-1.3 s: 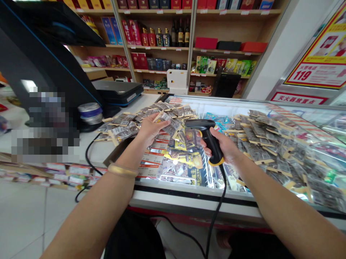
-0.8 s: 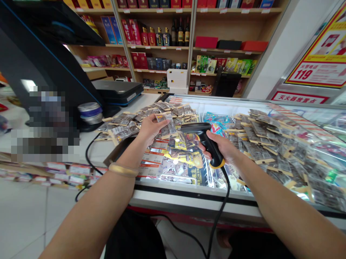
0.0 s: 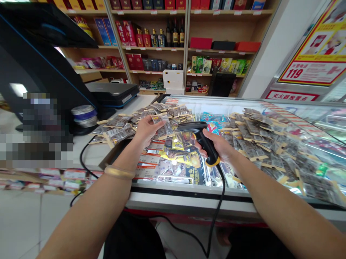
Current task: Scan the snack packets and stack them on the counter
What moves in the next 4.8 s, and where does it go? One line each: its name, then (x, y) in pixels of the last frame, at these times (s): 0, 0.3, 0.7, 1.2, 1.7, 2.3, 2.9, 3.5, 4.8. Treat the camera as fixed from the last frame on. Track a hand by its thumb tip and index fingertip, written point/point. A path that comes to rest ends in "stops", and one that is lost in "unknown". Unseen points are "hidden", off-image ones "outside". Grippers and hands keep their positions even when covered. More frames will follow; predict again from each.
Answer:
black and yellow barcode scanner: (203, 139) (216, 126) (307, 122) (310, 133) (235, 119) (204, 137) (204, 136) (206, 134) (203, 138)
clear snack packet with tan edges: (163, 126) (180, 119) (243, 112) (254, 118) hidden hidden hidden hidden hidden
clear snack packet with tan edges: hidden hidden hidden hidden hidden (149, 117) (141, 112) (164, 122) (166, 116)
left hand: (168, 122)/(161, 119) (182, 112)/(175, 111) (255, 104)/(240, 99) (266, 121)/(249, 107) (187, 107)/(184, 102) (154, 122)/(152, 115) (141, 105)/(140, 104) (162, 105)/(164, 113) (167, 118)/(162, 104)
right hand: (199, 128)/(193, 138) (218, 110)/(205, 121) (312, 107)/(290, 118) (319, 118)/(296, 127) (238, 103)/(224, 115) (202, 125)/(195, 134) (203, 124)/(196, 133) (204, 122)/(198, 132) (201, 127)/(194, 136)

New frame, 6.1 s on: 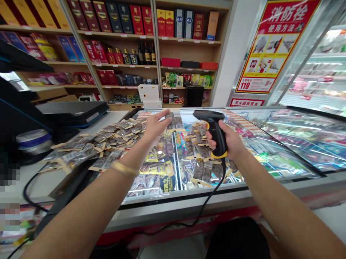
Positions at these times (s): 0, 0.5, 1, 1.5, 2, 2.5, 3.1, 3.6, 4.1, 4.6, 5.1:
black and yellow barcode scanner: (215, 129) (246, 136) (202, 131) (170, 144) (170, 146) (168, 147) (167, 148) (170, 144) (212, 144) (209, 147) (179, 136)
clear snack packet with tan edges: (173, 120) (210, 124) hidden hidden hidden hidden hidden hidden hidden hidden hidden
clear snack packet with tan edges: hidden hidden hidden (135, 130) (133, 131) (139, 132) (143, 134) (148, 131) (186, 144) hidden hidden
left hand: (174, 119)/(171, 111) (215, 127)/(206, 118) (167, 124)/(163, 116) (138, 130)/(134, 125) (128, 133)/(133, 126) (136, 141)/(139, 126) (143, 143)/(143, 126) (147, 141)/(147, 125) (188, 151)/(187, 133) (190, 154)/(184, 132) (154, 139)/(150, 132)
right hand: (215, 118)/(206, 127) (248, 125)/(238, 131) (203, 119)/(194, 129) (168, 133)/(164, 141) (167, 136)/(164, 144) (165, 138)/(163, 146) (164, 139)/(163, 148) (167, 133)/(166, 143) (214, 135)/(208, 143) (211, 138)/(202, 144) (176, 122)/(174, 134)

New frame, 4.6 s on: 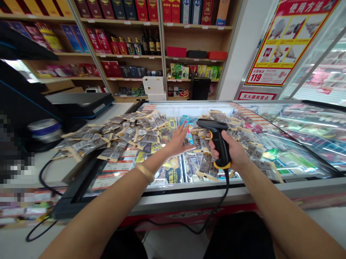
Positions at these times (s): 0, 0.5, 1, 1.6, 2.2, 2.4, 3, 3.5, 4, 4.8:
black and yellow barcode scanner: (217, 140) (186, 128) (178, 136) (174, 140) (176, 138) (190, 128) (222, 132) (218, 131) (176, 123) (177, 130)
clear snack packet with tan edges: hidden (156, 122) (145, 130) (145, 130) (146, 127) (157, 128) (189, 136) (187, 136) hidden hidden
left hand: (195, 147)/(190, 125) (159, 131)/(155, 124) (148, 131)/(141, 126) (147, 124)/(143, 123) (147, 123)/(144, 123) (160, 123)/(156, 121) (189, 130)/(183, 124) (185, 125)/(182, 120) (157, 120)/(150, 112) (154, 125)/(146, 110)
right hand: (220, 130)/(210, 137) (183, 113)/(181, 126) (174, 127)/(173, 135) (171, 133)/(168, 141) (172, 130)/(171, 138) (189, 117)/(184, 127) (223, 119)/(215, 130) (219, 118)/(211, 129) (174, 109)/(168, 120) (173, 118)/(172, 128)

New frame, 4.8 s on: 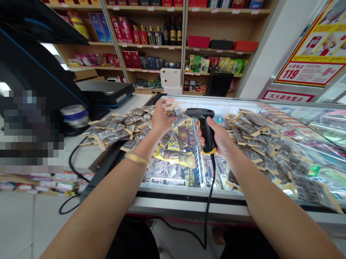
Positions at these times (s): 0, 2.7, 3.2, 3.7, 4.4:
black and yellow barcode scanner: (205, 128) (224, 115) (206, 127) (212, 126) (205, 131)
clear snack packet with tan edges: hidden hidden (179, 114) (171, 112) (169, 114)
left hand: (176, 119)/(168, 103) (182, 109)/(180, 102) (181, 122)/(175, 110) (172, 109)/(169, 107) (172, 109)/(170, 108)
right hand: (204, 114)/(198, 125) (227, 97)/(214, 111) (201, 116)/(199, 126) (211, 114)/(204, 125) (205, 123)/(200, 134)

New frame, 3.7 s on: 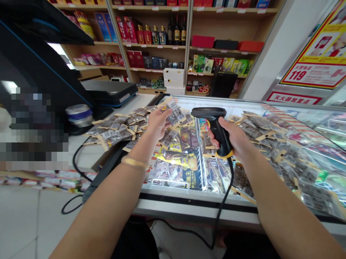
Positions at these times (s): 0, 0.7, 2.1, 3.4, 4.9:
black and yellow barcode scanner: (216, 128) (209, 134) (268, 131) (203, 139) (297, 127)
clear snack packet with tan edges: (174, 113) (172, 115) (217, 127) hidden hidden
left hand: (174, 110)/(172, 108) (174, 110)/(173, 108) (213, 122)/(211, 107) unknown
right hand: (215, 116)/(208, 126) (209, 126)/(203, 136) (273, 114)/(255, 127) (200, 133)/(194, 137) (308, 111)/(275, 123)

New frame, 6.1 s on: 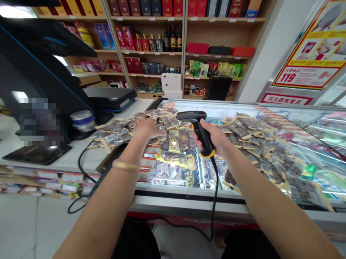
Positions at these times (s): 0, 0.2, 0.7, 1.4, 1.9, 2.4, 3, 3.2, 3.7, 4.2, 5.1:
black and yellow barcode scanner: (200, 130) (195, 136) (194, 142) (194, 142) (202, 135) (255, 132) (255, 134) (247, 132) (207, 122) (207, 128) (199, 138)
clear snack packet with tan edges: (159, 128) (160, 131) (162, 126) (162, 128) (168, 127) (216, 127) (217, 127) (217, 127) hidden hidden hidden
clear snack packet with tan edges: hidden hidden hidden hidden hidden hidden hidden hidden hidden (178, 124) (165, 126)
left hand: (166, 135)/(156, 123) (163, 142)/(152, 125) (168, 127)/(159, 119) (170, 125)/(162, 120) (174, 123)/(169, 117) (221, 122)/(208, 111) (219, 122)/(213, 118) (210, 118)/(207, 115) (192, 124)/(187, 119) (174, 133)/(176, 118) (170, 117)/(162, 114)
right hand: (197, 118)/(191, 128) (191, 125)/(186, 134) (193, 133)/(186, 141) (194, 134)/(186, 142) (201, 123)/(196, 133) (260, 120)/(243, 129) (258, 120)/(244, 130) (250, 117)/(236, 128) (205, 108)/(199, 119) (205, 116)/(200, 126) (198, 131)/(190, 140)

